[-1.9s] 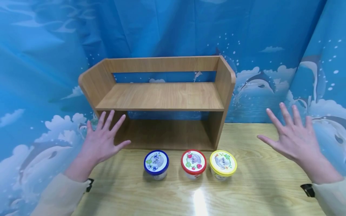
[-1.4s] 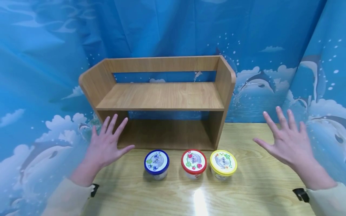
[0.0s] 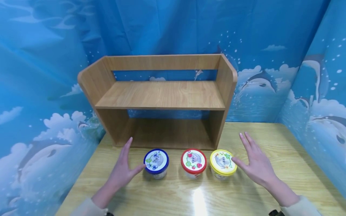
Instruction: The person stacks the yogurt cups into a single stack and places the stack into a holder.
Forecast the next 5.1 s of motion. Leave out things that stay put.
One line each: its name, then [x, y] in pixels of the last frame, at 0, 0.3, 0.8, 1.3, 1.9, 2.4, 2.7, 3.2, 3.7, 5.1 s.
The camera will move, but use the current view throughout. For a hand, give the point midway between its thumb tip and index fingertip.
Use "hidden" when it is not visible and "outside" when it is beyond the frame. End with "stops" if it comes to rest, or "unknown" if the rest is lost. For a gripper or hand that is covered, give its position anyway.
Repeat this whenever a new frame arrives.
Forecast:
yogurt cup with yellow lid: [223, 164] [223, 164] [223, 164] [223, 164] [223, 164] [223, 164] [223, 164] [225, 163] [228, 154] [183, 144]
left hand: [138, 152] [140, 157] [148, 163] [150, 165] stops
right hand: [236, 146] [231, 152] [228, 157] [228, 159] [226, 162] [226, 163] [226, 163] [228, 162] [232, 153] [186, 142]

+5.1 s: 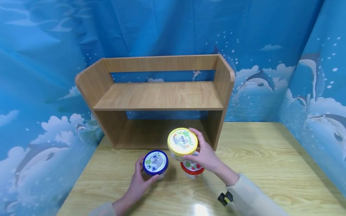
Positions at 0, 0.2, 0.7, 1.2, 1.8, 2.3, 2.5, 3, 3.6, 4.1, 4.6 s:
yogurt cup with yellow lid: [182, 144] [178, 144] [169, 145] [159, 150] [155, 152] stops
right hand: [185, 142] [180, 142] [171, 143] [162, 148] [157, 150] [156, 149] [156, 149] [166, 146] [184, 141] [195, 146] [201, 150]

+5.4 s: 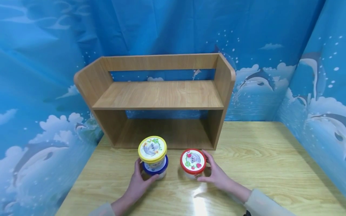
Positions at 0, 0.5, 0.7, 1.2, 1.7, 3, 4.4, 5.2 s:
yogurt cup with red lid: [193, 164] [193, 164] [193, 164] [193, 163] [193, 163] [196, 142] [171, 125] [154, 135]
right hand: [200, 164] [196, 162] [196, 162] [195, 162] [196, 160] [198, 139] [176, 118] [157, 128]

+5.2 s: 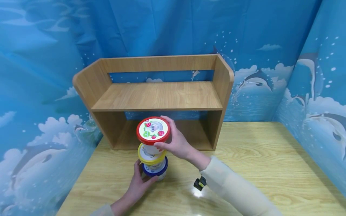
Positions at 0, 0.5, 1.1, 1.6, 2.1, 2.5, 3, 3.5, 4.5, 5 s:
right hand: [156, 129] [153, 132] [152, 132] [161, 130] [187, 115] [211, 94] [233, 76] [229, 69] [226, 71] [226, 72]

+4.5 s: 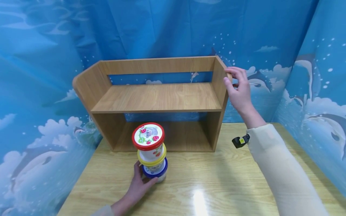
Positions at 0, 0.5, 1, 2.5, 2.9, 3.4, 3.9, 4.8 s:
yogurt cup with blue lid: [155, 173] [155, 173] [155, 173] [149, 145] [147, 135] [148, 124] [149, 109] [153, 96]
yogurt cup with yellow lid: [152, 163] [152, 163] [153, 162] [143, 127] [140, 115] [142, 101] [144, 84] [149, 70]
yogurt cup with red lid: [149, 142] [149, 142] [150, 141] [137, 100] [131, 83] [134, 65] [135, 47] [143, 38]
left hand: [150, 169] [152, 168] [152, 168] [143, 138] [141, 127] [142, 113] [143, 98] [147, 84]

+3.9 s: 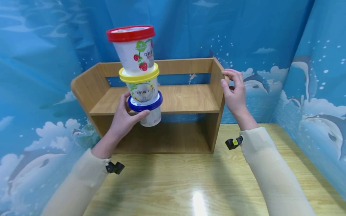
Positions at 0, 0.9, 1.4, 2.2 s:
yogurt cup with blue lid: [147, 110] [151, 98] [151, 97] [151, 93]
yogurt cup with yellow lid: [142, 86] [147, 72] [147, 73] [147, 70]
yogurt cup with red lid: [134, 49] [141, 40] stops
left hand: [141, 100] [145, 86] [146, 86] [146, 82]

